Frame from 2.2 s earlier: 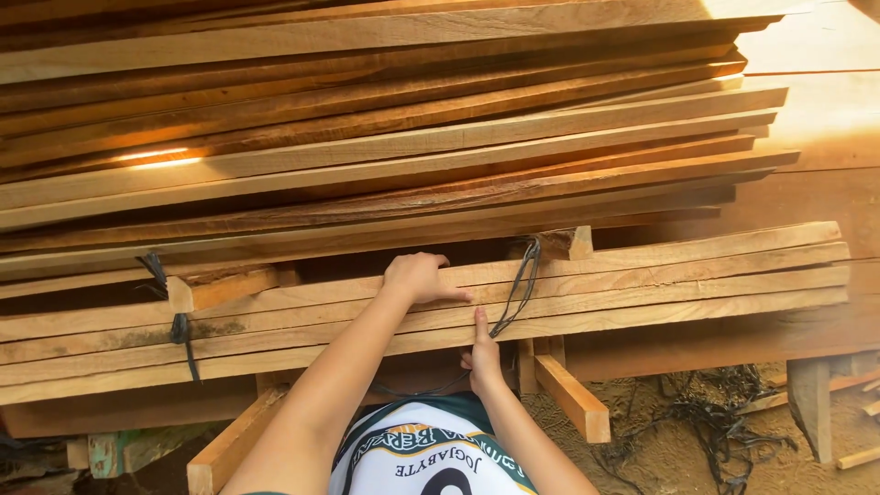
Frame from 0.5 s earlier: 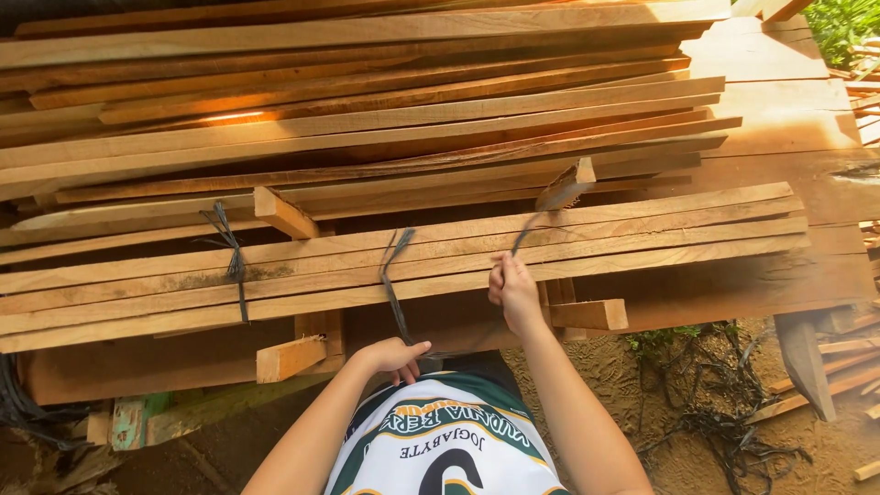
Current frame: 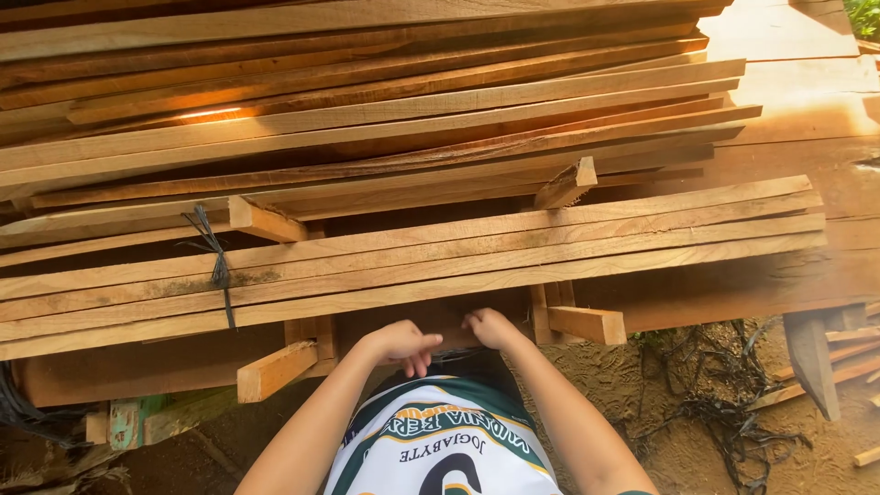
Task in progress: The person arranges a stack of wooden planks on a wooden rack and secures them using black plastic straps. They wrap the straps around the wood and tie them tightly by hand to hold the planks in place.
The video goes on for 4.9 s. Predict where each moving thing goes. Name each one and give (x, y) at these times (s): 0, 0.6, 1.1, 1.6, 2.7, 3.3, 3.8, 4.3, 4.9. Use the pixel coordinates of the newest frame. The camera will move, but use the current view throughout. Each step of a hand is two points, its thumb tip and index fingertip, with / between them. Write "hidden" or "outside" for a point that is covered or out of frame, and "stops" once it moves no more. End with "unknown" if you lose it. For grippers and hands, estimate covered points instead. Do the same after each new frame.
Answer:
black plastic strap: hidden hidden (478, 335) (480, 346) (481, 214) (486, 266) stops
left hand: (438, 339)/(428, 364) (457, 213)/(439, 212) (466, 238)/(449, 246) (487, 240)/(463, 246) (482, 198)/(492, 194) (448, 212)/(455, 194) (483, 235)/(472, 235) (475, 197)/(473, 218) (484, 185)/(486, 208)
right hand: (465, 319)/(466, 318) (477, 291)/(470, 308) (481, 299)/(471, 308) (477, 299)/(469, 310) (482, 270)/(489, 257) (481, 221)/(477, 223) (484, 220)/(478, 223) (486, 228)/(488, 221) (469, 231)/(480, 217)

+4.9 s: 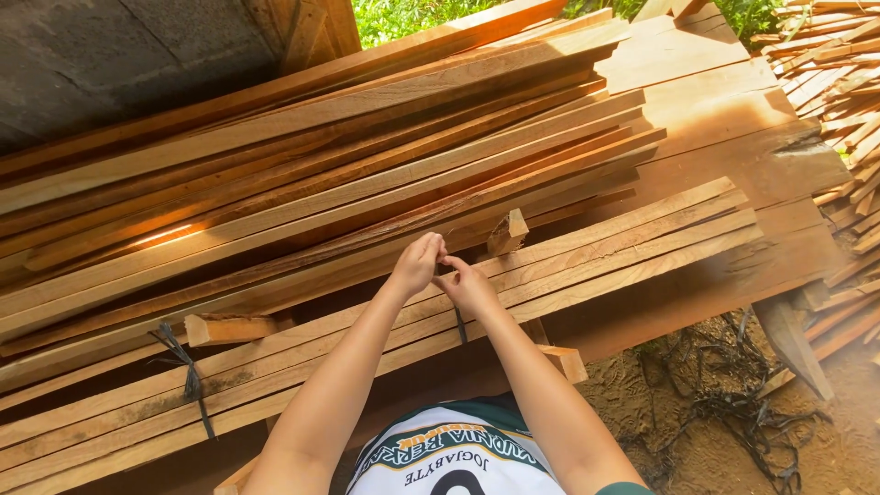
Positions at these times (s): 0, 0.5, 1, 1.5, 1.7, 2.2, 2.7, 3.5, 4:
black plastic strap: (458, 315) (456, 303) (420, 240) (449, 248) (449, 266) (455, 260) (439, 238) (468, 297) (456, 287)
left hand: (437, 237)/(443, 258) (441, 285)/(436, 263) (426, 241)/(437, 254) (452, 249)/(453, 268) (431, 259)/(438, 238) (436, 260)/(440, 274) (439, 244)/(444, 267) (453, 270)/(463, 287) (455, 260)/(463, 281)
right hand: (433, 281)/(443, 264) (443, 269)/(446, 278) (459, 304)/(469, 307) (441, 282)/(445, 278) (444, 271)/(441, 274) (445, 294)/(454, 272) (480, 354)/(488, 373) (482, 256)/(473, 274) (458, 301)/(451, 301)

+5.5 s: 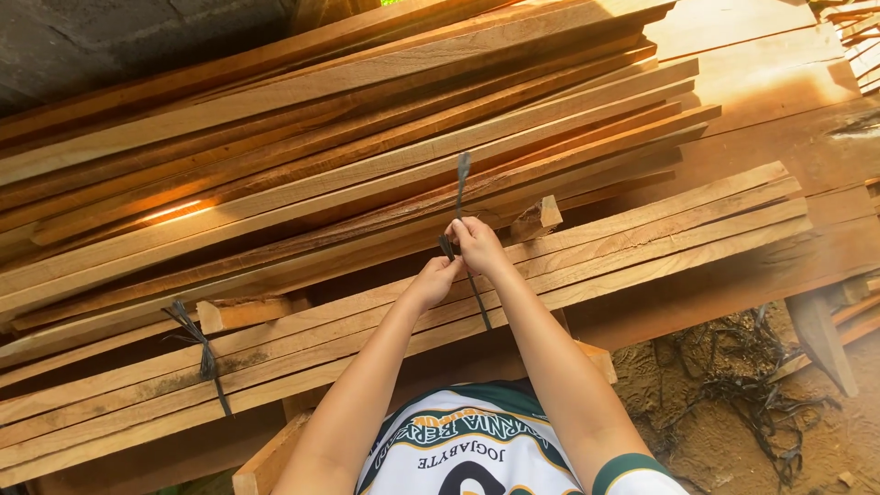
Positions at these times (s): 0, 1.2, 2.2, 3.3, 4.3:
black plastic strap: (467, 272) (468, 245) (450, 246) (465, 253) (461, 264)
left hand: (465, 258)/(467, 277) (458, 248)/(460, 255) (456, 240)/(460, 237) (469, 246)/(470, 239) (460, 255)/(458, 248)
right hand: (455, 222)/(449, 236) (471, 256)/(462, 258) (452, 255)/(445, 255) (473, 242)/(464, 255) (469, 268)/(457, 267)

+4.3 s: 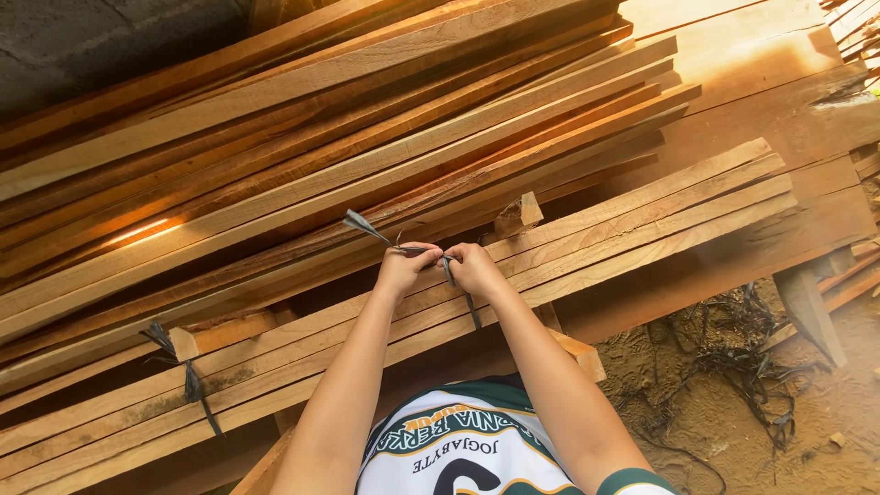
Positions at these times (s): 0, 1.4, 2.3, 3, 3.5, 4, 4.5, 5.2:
left hand: (443, 255)/(441, 248) (438, 244)/(431, 260) (433, 247)/(442, 256) (432, 245)/(439, 254) (450, 272)/(451, 267) (448, 268)/(449, 268) (443, 255)/(445, 266) (433, 254)/(437, 263)
right hand: (454, 268)/(441, 268) (452, 299)/(451, 300) (444, 281)/(443, 283) (451, 299)/(443, 298) (451, 298)/(444, 296) (451, 296)/(444, 294) (451, 294)/(448, 292) (446, 266)/(452, 273)

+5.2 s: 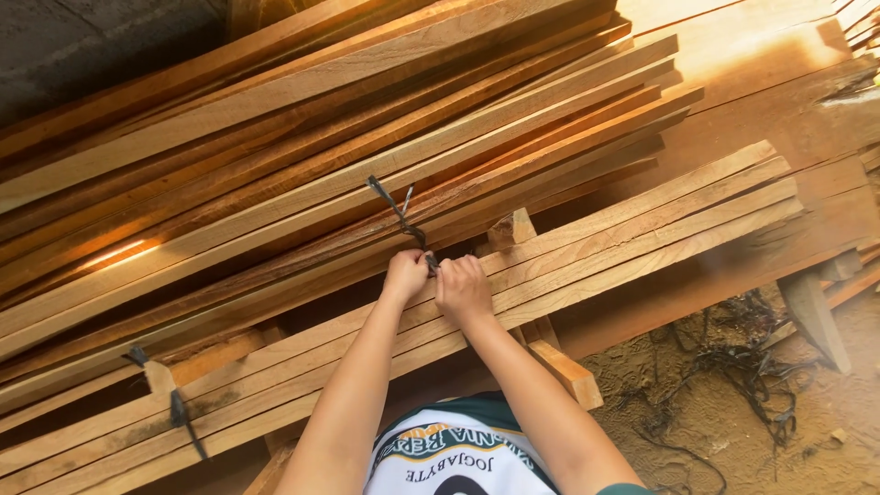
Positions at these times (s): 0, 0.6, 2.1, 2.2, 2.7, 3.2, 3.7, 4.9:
black plastic strap: (430, 263) (434, 267) (438, 269) (440, 268) (440, 268) (448, 263) (442, 273) (440, 271)
left hand: (426, 257)/(431, 266) (428, 255)/(432, 267) (450, 285)/(441, 273) (449, 282)/(442, 273) (446, 276)/(444, 272) (447, 270)/(449, 271) (439, 248)/(447, 259) (430, 250)/(440, 259)
right hand: (438, 271)/(445, 278) (441, 273)/(447, 281) (445, 303)/(448, 305) (446, 304)/(448, 305) (445, 303)/(448, 304) (446, 303)/(449, 304) (445, 301)/(447, 301) (452, 282)/(445, 296)

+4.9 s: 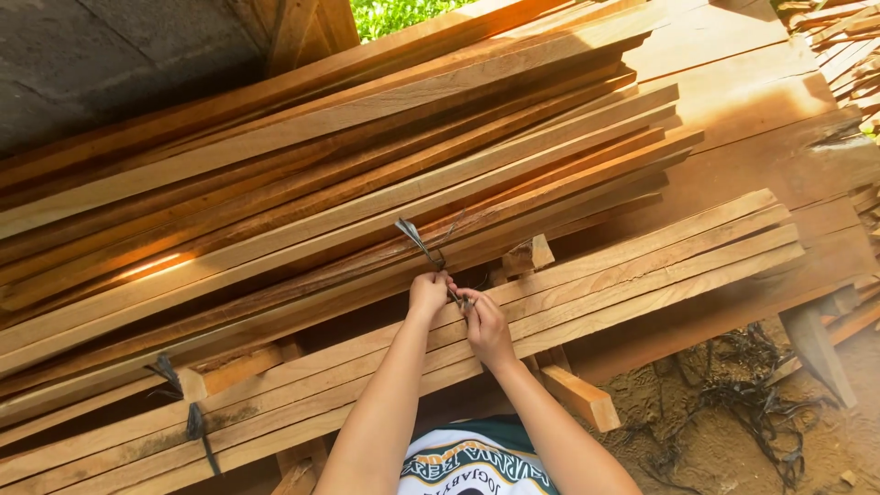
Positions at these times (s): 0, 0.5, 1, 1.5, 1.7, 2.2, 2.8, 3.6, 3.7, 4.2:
black plastic strap: (452, 293) (446, 278) (460, 271) (451, 280) (455, 281) (455, 279) (455, 279) (449, 283) (450, 284) (459, 294)
left hand: (442, 273)/(451, 282) (426, 277)/(436, 278) (455, 273)/(476, 262) (442, 291)/(449, 289) (439, 293)/(446, 290) (448, 296)/(450, 287) stops
right hand: (466, 303)/(459, 317) (445, 287)/(450, 287) (456, 287)/(450, 294) (449, 287)/(445, 297) (449, 288)/(445, 290) (455, 283)/(450, 289) (453, 284)/(451, 283) (456, 290)/(446, 284) (456, 290)/(450, 286) (461, 297)/(455, 304)

